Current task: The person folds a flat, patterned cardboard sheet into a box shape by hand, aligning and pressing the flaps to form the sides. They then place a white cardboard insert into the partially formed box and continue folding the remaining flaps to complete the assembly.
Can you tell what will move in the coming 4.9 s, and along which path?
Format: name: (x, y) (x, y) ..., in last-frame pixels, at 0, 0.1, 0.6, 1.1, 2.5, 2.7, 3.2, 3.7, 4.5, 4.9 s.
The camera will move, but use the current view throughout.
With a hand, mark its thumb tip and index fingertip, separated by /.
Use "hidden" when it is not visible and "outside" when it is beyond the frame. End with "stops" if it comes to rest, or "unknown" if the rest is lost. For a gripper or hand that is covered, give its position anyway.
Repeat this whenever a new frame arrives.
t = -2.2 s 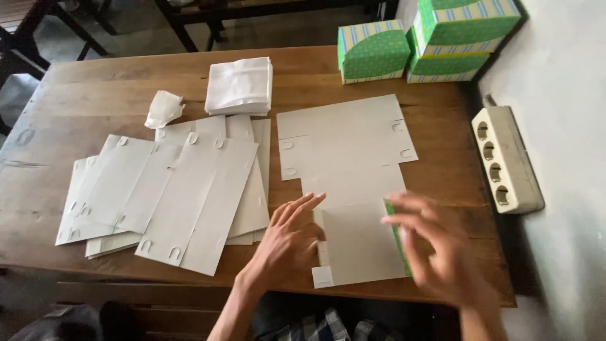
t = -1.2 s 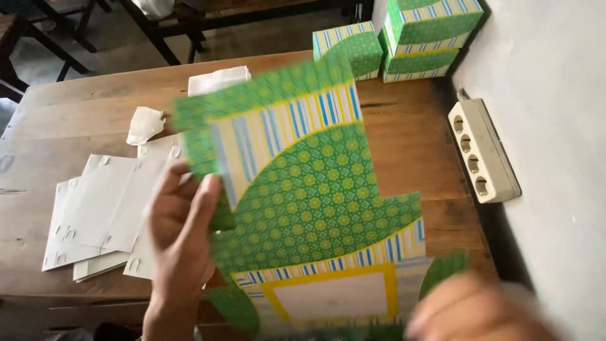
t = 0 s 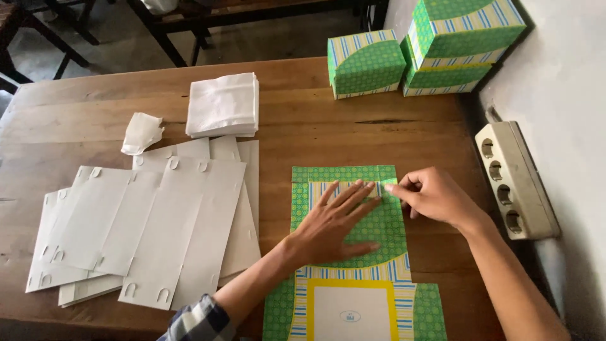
left hand: (380, 250)/(380, 199) (381, 249)/(380, 197) (379, 239)/(374, 197) (374, 236)/(371, 202) (370, 239)/(365, 206) (370, 240)/(364, 207) (372, 240)/(366, 207) (371, 240)/(366, 206) (340, 219)/(340, 188) (301, 235)/(283, 188)
right hand: (388, 190)/(400, 204) (392, 180)/(396, 203) (380, 185)/(379, 177) (374, 183)/(365, 163) (370, 211)/(364, 165) (374, 225)/(365, 167) (371, 192)/(365, 166) (371, 220)/(370, 167) (367, 193)/(366, 168) (356, 212)/(324, 199)

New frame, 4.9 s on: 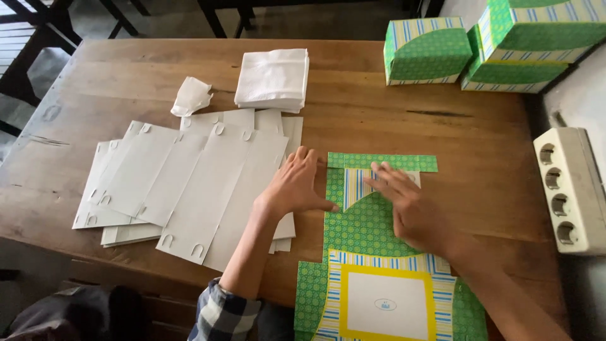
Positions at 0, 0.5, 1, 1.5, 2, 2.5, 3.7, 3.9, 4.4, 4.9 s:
green patterned cardboard box sheet with white back: (383, 246) (387, 247) (387, 249) (387, 249) (387, 251) (387, 249) (388, 250) (387, 248) (384, 251) (389, 264)
left hand: (334, 212)/(321, 165) (336, 210)/(325, 173) (338, 210)/(326, 169) (340, 210)/(330, 174) (337, 202)/(327, 172) (342, 198)/(331, 174) (300, 154)/(312, 149) (299, 151)/(313, 148) (309, 158)/(321, 150) (322, 172)/(333, 158)
right hand: (394, 198)/(362, 180) (368, 216)/(359, 183) (368, 216)/(359, 184) (369, 216)/(360, 183) (369, 217)/(360, 184) (369, 217)/(360, 184) (369, 218)/(362, 184) (368, 216)/(360, 184) (374, 198)/(376, 166) (383, 224)/(399, 163)

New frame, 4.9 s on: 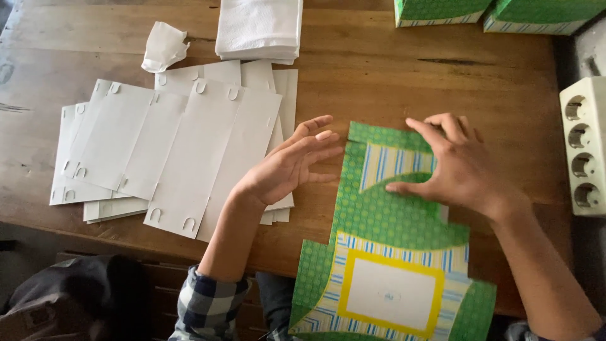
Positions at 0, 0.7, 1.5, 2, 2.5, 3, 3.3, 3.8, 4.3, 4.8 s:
left hand: (324, 136)/(335, 118) (365, 142)/(360, 138) (352, 159)/(340, 133) (344, 153)/(333, 125) (351, 158)/(343, 132) (352, 160)/(342, 142) (352, 157)/(360, 145) (343, 175)/(365, 146) (350, 181)/(368, 146) (360, 192)/(370, 140)
right hand: (391, 191)/(410, 121) (394, 201)/(410, 139) (377, 190)/(372, 168) (362, 183)/(362, 144) (356, 189)/(361, 142) (358, 184)/(355, 161) (359, 181)/(356, 162) (364, 177)/(359, 163) (392, 156)/(378, 140) (372, 173)/(372, 158)

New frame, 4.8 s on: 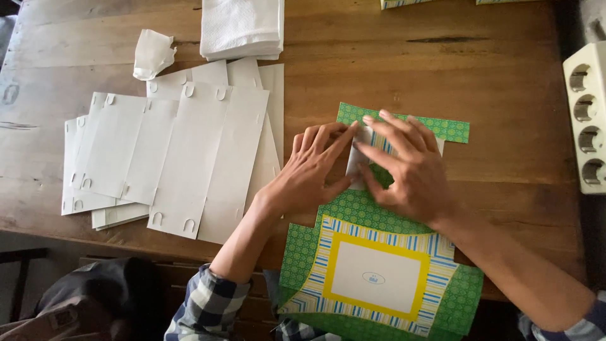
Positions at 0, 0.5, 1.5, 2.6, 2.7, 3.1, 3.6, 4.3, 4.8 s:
left hand: (350, 185)/(356, 131) (345, 152)/(348, 112) (355, 149)/(353, 95) (352, 190)/(354, 101) (352, 189)/(354, 100) (351, 184)/(351, 102) (347, 145)/(346, 94) (352, 163)/(348, 96) (351, 188)/(351, 97)
right hand: (359, 165)/(358, 149) (359, 170)/(355, 159) (360, 166)/(355, 155) (353, 169)/(343, 142) (353, 169)/(344, 148) (347, 168)/(340, 139) (349, 169)/(343, 136) (351, 169)/(346, 130) (350, 170)/(348, 129)

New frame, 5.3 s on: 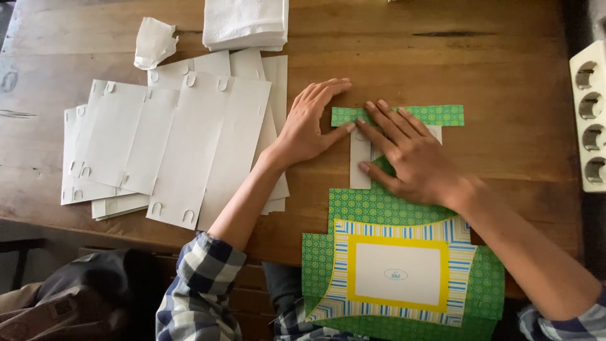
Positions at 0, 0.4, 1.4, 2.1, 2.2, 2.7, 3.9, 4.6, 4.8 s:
green patterned cardboard box sheet with white back: (397, 216) (397, 216) (399, 215) (382, 211) (380, 210) (382, 184) (457, 17) (411, 168) (409, 165)
left hand: (354, 128)/(351, 85) (354, 134)/(351, 84) (366, 189)/(362, 93) (331, 171)/(319, 91) (329, 172)/(312, 110) (332, 140)/(325, 119) (291, 105)/(289, 82) (426, 198)/(418, 134) (428, 197)/(418, 123)
right hand: (356, 165)/(356, 123) (356, 166)/(355, 125) (359, 166)/(359, 126) (437, 115)/(428, 96) (432, 114)/(437, 112) (451, 109)/(454, 124) (518, 74)/(505, 73) (468, 95)/(488, 139) (465, 98)/(463, 142)

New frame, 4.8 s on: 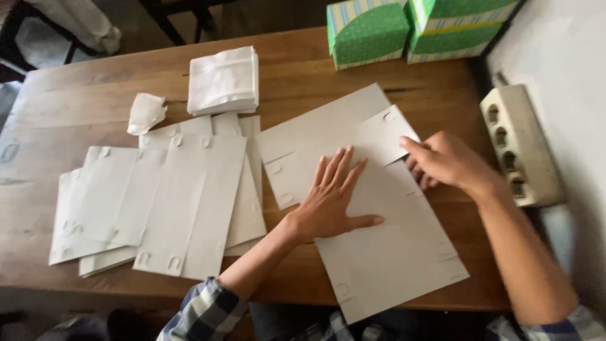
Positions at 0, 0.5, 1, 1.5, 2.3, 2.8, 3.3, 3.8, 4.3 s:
green patterned cardboard box sheet with white back: (365, 197) (359, 192) (357, 191) (353, 190) stops
left hand: (382, 223)/(367, 162) (377, 219)/(377, 181) (371, 221)/(377, 191) (367, 221)/(376, 191) (367, 219)/(385, 188) (370, 223)/(373, 178) (375, 204)/(376, 194) (375, 206)/(376, 191) (377, 209)/(377, 192)
right hand: (398, 139)/(407, 174) (399, 168)/(418, 190) (393, 166)/(434, 173) (391, 166)/(428, 176) (396, 189)/(392, 192) (382, 193)/(386, 190) (382, 167)/(384, 157) (378, 178)/(376, 144) (380, 199)/(372, 143)

